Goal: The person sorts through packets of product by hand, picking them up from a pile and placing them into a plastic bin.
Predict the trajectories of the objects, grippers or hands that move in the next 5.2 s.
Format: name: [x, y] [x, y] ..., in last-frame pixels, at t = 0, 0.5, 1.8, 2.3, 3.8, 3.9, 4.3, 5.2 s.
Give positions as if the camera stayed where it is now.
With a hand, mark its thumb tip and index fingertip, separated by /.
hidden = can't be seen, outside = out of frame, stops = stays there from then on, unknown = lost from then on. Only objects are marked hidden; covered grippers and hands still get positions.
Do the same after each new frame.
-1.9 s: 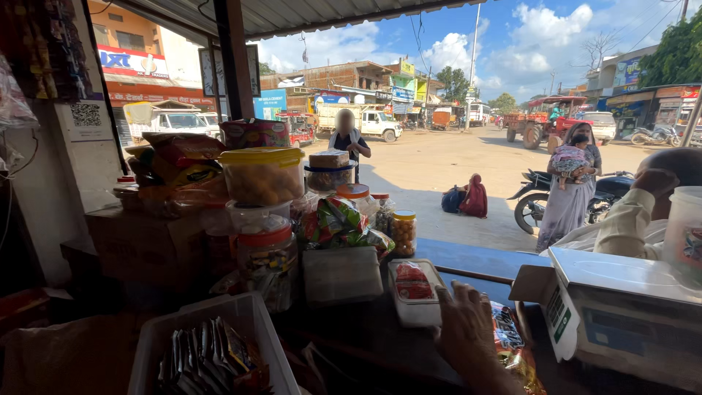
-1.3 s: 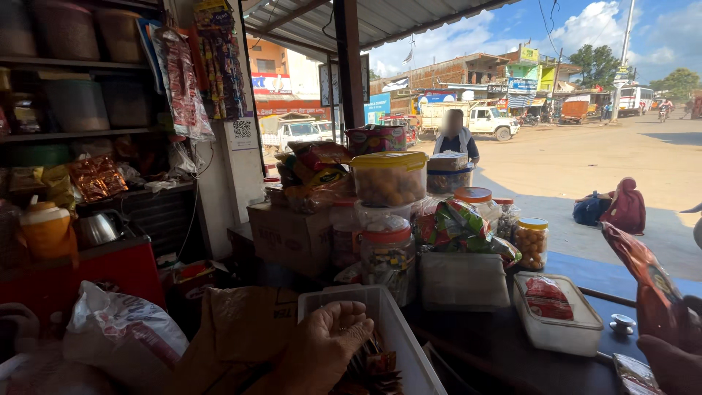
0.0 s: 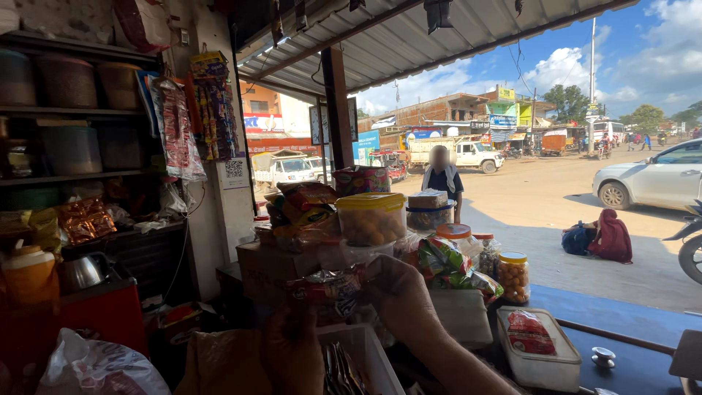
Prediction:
red-orange foil packet: [327, 292] [334, 328] [344, 336] [341, 340] [349, 309] [349, 309] [257, 324] hidden
strip of blue and gold sachets: hidden hidden hidden hidden hidden hidden [383, 296] [339, 316]
left hand: [314, 312]/[307, 302] [313, 316]/[313, 312] [339, 341]/[335, 320] [335, 353]/[321, 336] [319, 333]/[284, 293] [316, 335]/[282, 295] [191, 369]/[190, 365] [336, 372]/[295, 311]
right hand: [359, 292]/[361, 286] [350, 356]/[351, 353] [354, 350]/[355, 346] [360, 348]/[363, 344] [381, 339]/[375, 300] [382, 340]/[377, 303] [418, 295]/[411, 290] [360, 302]/[352, 300]

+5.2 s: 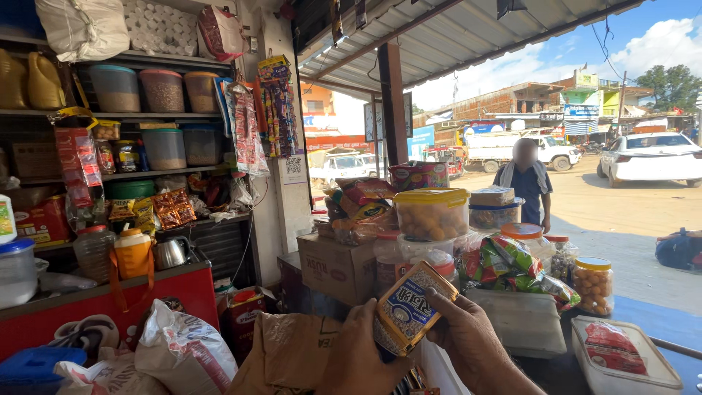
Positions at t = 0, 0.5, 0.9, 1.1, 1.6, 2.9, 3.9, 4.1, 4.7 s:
strip of blue and gold sachets: [412, 306] [421, 303] [416, 313] [363, 289] [356, 296] [360, 346] [410, 365] [410, 378] [404, 376]
left hand: [413, 360]/[369, 298] [406, 362]/[393, 312] [360, 322]/[354, 294] [312, 294]/[309, 281] [324, 256]/[317, 245] [163, 311]/[165, 312] [391, 354]/[388, 353] [398, 358]/[398, 358] [398, 358]/[397, 361]
right hand: [435, 294]/[425, 291] [423, 330]/[409, 286] [448, 294]/[437, 276] [475, 288]/[460, 277] [432, 371]/[404, 316] [442, 290]/[432, 291] [448, 334]/[455, 307] [430, 351]/[421, 318] [411, 351]/[402, 355]

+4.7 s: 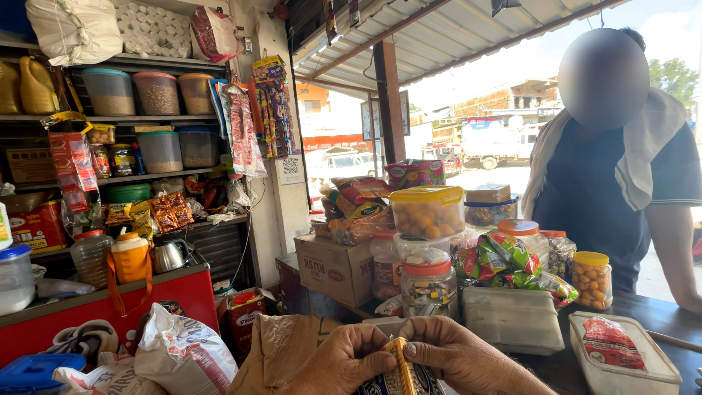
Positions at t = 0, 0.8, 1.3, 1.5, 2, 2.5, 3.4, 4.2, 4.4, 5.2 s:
strip of blue and gold sachets: [399, 373] [380, 341] [379, 345] [415, 371] [392, 370] [400, 386] outside outside outside [362, 381]
left hand: [393, 355]/[393, 358] [389, 350]/[379, 322] [348, 357]/[351, 342] [341, 381]/[346, 372] [312, 369]/[327, 383] [369, 389]/[371, 393] outside [389, 374]/[392, 390] [383, 380]/[368, 392] [361, 337]/[359, 345]
right hand: [406, 348]/[397, 352] [413, 352]/[395, 342] [427, 332]/[434, 329] [433, 355]/[432, 350] [444, 351]/[441, 353] [412, 379]/[403, 375] outside [400, 371]/[399, 387] [406, 366]/[432, 375] [416, 342]/[409, 343]

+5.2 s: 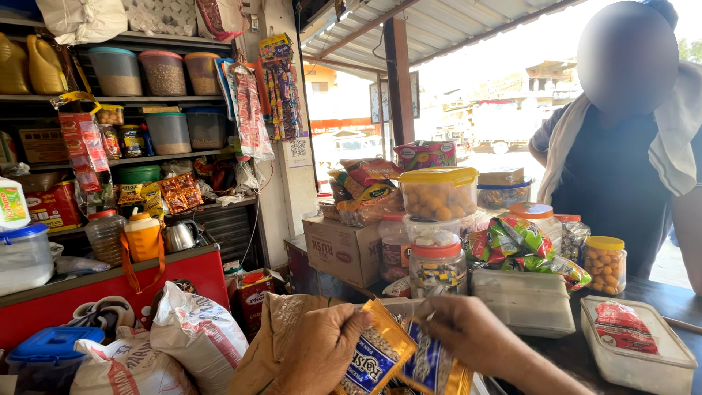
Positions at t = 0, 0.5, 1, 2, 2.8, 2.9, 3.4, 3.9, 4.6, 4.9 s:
strip of blue and gold sachets: [371, 358] [399, 346] [408, 359] [409, 379] [392, 365] [374, 365] [373, 307] [399, 312] [397, 333] [419, 347]
left hand: [371, 315]/[368, 323] [397, 327]/[394, 329] [398, 369]/[405, 362] [408, 355]/[410, 366] [393, 325]/[401, 342] [388, 318]/[395, 335] [371, 347]/[346, 297] [296, 335]/[304, 315] [325, 347]/[332, 318] [413, 335]/[407, 319]
right hand: [425, 322]/[418, 322] [421, 311]/[413, 321] [449, 345]/[426, 320] [412, 360]/[415, 366] [413, 393]/[392, 315] [412, 381]/[400, 331] [423, 289]/[417, 278] [443, 302]/[437, 296] [436, 328]/[423, 329] [433, 332]/[429, 331]

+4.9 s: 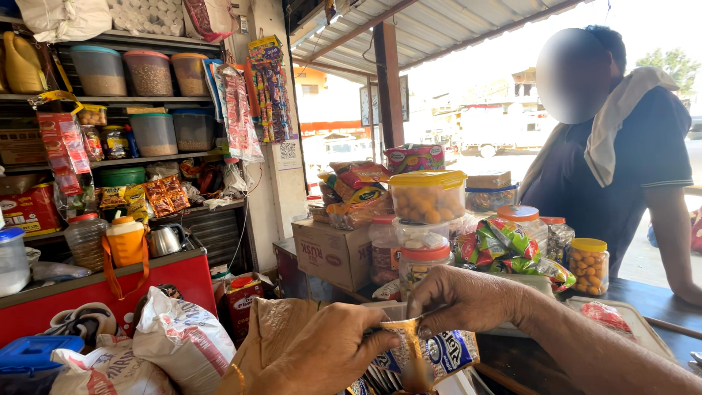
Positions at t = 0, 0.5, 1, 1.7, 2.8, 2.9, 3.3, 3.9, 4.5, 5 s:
strip of blue and gold sachets: [406, 353] [408, 360] [399, 351] [370, 324] [401, 369] [403, 371] [398, 375] [395, 366] [330, 343] [361, 352]
single blue and gold sachet: hidden hidden hidden hidden hidden hidden hidden hidden [457, 331] outside
left hand: [400, 342]/[394, 325] [408, 330]/[398, 330] [389, 330]/[370, 319] [368, 289]/[345, 304] [388, 347]/[385, 350] [390, 348]/[386, 352] [392, 336]/[381, 351] [380, 356]/[375, 348] [344, 326]/[335, 325] [381, 325]/[368, 327]
right hand: [420, 338]/[416, 337] [410, 338]/[406, 336] [407, 331]/[422, 319] [405, 339]/[400, 332] [411, 350]/[400, 335] [401, 353]/[402, 347] [395, 347]/[399, 350] [412, 345]/[428, 344] [448, 299]/[446, 309] [387, 343]/[368, 315]

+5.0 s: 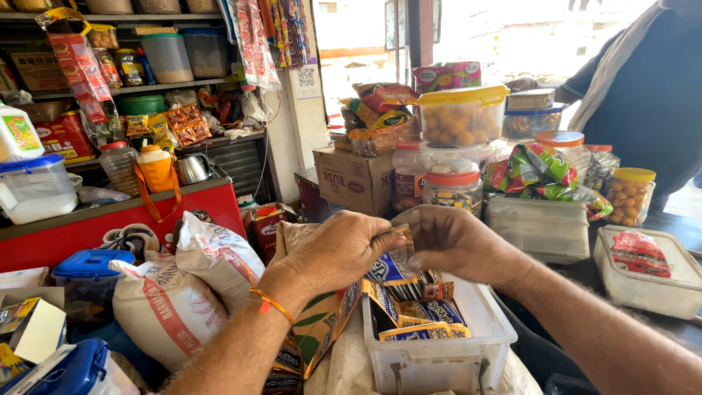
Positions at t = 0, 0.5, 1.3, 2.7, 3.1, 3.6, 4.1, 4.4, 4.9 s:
strip of blue and gold sachets: [384, 267] [399, 268] [393, 298] [319, 264] [368, 280] [392, 264] [387, 258] [389, 281] [386, 298]
single blue and gold sachet: hidden hidden hidden [478, 270] [430, 317] [430, 317] [430, 317] [430, 317] hidden
left hand: [405, 241]/[391, 245] [374, 288]/[376, 272] [394, 288]/[382, 281] [337, 245]/[330, 250] [389, 259]/[383, 246] [405, 283]/[395, 243] [348, 274]/[357, 254] [356, 270]/[357, 277] [374, 272]/[379, 282]
right hand: [410, 259]/[391, 234] [433, 261]/[424, 257] [397, 294]/[404, 280] [465, 237]/[456, 238] [404, 291]/[400, 286] [403, 268]/[393, 255] [425, 240]/[418, 242] [425, 255]/[409, 247] [411, 298]/[403, 279]

